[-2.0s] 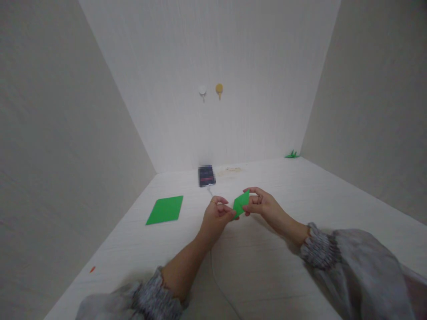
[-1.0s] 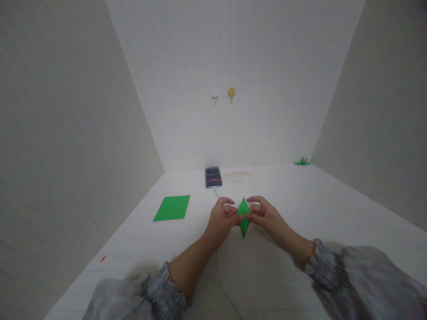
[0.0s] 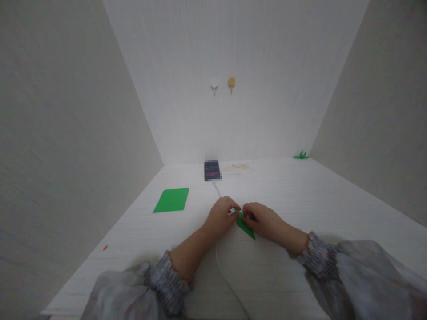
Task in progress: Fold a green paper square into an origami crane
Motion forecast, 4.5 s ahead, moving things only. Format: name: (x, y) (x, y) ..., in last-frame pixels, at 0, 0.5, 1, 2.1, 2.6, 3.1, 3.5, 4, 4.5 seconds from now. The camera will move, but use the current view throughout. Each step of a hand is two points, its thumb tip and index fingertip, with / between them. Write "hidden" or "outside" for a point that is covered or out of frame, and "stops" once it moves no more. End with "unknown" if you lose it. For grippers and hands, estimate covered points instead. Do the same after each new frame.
partly folded green origami paper: (244, 225) (243, 230) (244, 233) (242, 215) (243, 211) stops
left hand: (236, 215)/(241, 212) (237, 224)/(242, 223) (238, 234)/(243, 225) (243, 216)/(238, 212) (244, 211)/(240, 206) (240, 204)/(237, 200) (241, 206)/(237, 198) (241, 206)/(236, 202) (239, 202)/(232, 199)
right hand: (244, 219)/(245, 220) (246, 226)/(244, 225) (251, 238)/(245, 234) (246, 210)/(244, 203) (245, 209)/(248, 197) (247, 205)/(248, 193) (243, 216)/(239, 200) (245, 212)/(244, 198) (246, 214)/(237, 202)

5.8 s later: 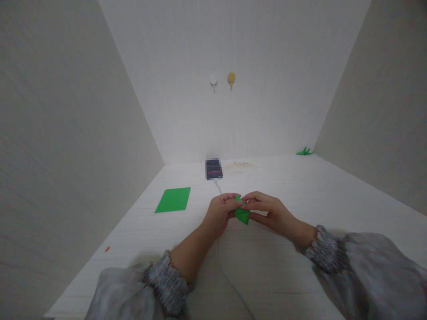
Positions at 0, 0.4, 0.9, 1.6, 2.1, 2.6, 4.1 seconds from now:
left hand: (244, 203)/(241, 198) (245, 211)/(238, 194) (248, 213)/(239, 192) (247, 212)/(237, 191) (249, 212)/(237, 192) (246, 215)/(235, 192) (245, 209)/(238, 194)
right hand: (249, 215)/(241, 210) (249, 217)/(246, 216) (249, 208)/(251, 211) (247, 207)/(251, 206) (248, 207)/(250, 197) (249, 211)/(247, 199) (245, 212)/(250, 210)

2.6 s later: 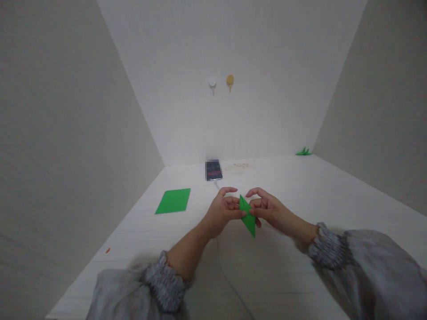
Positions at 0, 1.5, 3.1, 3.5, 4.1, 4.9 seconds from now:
partly folded green origami paper: (248, 216) (244, 207) (245, 209) (246, 208) (243, 204) (246, 204)
right hand: (250, 211)/(248, 198) (246, 211)/(252, 209) (251, 202)/(247, 201) (248, 207)/(249, 206) (249, 207)/(241, 205) (250, 207)/(240, 206)

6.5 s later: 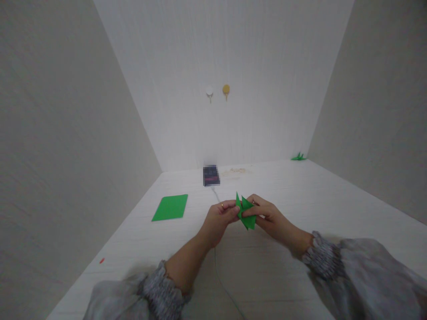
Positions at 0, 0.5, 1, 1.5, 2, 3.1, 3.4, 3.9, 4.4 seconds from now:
partly folded green origami paper: (246, 212) (241, 210) (243, 200) (242, 199) (238, 198) (241, 202) (241, 203) (240, 204) (240, 207)
left hand: (241, 209)/(246, 204) (238, 204)/(238, 205) (236, 197)/(235, 199) (241, 202)/(233, 195) (235, 199)/(231, 195) (238, 204)/(233, 198) (239, 204)/(233, 198) (234, 201)/(228, 196) (240, 204)/(230, 193)
right hand: (248, 215)/(240, 218) (249, 221)/(241, 220) (243, 206)/(244, 207) (246, 205)/(246, 206) (246, 204)/(246, 205) (242, 210)/(243, 212) (244, 210)/(245, 218) (242, 211)/(244, 220) (245, 215)/(247, 220)

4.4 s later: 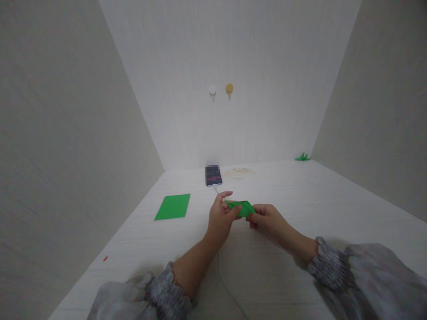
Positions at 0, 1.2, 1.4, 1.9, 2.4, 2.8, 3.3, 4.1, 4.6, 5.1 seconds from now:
left hand: (242, 205)/(232, 194) (238, 203)/(234, 194) (233, 200)/(229, 192) (228, 197)/(225, 191) (238, 198)/(224, 189) (239, 201)/(229, 194) (245, 207)/(236, 197) (238, 206)/(230, 199) (241, 208)/(232, 200) (242, 209)/(239, 202)
right hand: (247, 216)/(249, 221) (248, 208)/(242, 205) (248, 211)/(238, 201) (250, 212)/(237, 202) (250, 207)/(243, 198) (252, 208)/(246, 202) (253, 207)/(250, 203) (257, 200)/(254, 198) (249, 204)/(246, 207) (254, 200)/(247, 201)

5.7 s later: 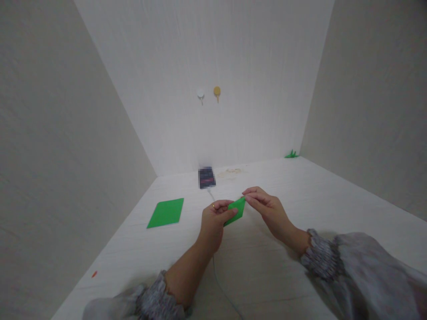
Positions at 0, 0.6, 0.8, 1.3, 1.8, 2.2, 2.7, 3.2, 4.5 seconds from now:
partly folded green origami paper: (236, 210) (238, 217) (238, 218) (239, 220) (239, 221) (238, 221) (236, 221) (238, 224) (239, 220)
left hand: (238, 210)/(233, 204) (244, 215)/(240, 207) (246, 216)/(242, 211) (247, 218)/(239, 215) (245, 212)/(243, 217) (246, 214)/(241, 220) (243, 214)/(239, 219) (247, 214)/(242, 219) (238, 227)/(240, 224)
right hand: (247, 198)/(242, 201) (244, 201)/(239, 203) (242, 204)/(239, 204) (243, 203)/(242, 196) (243, 202)/(241, 194) (244, 201)/(241, 199) (247, 194)/(242, 195) (243, 204)/(245, 215) (248, 213)/(252, 221)

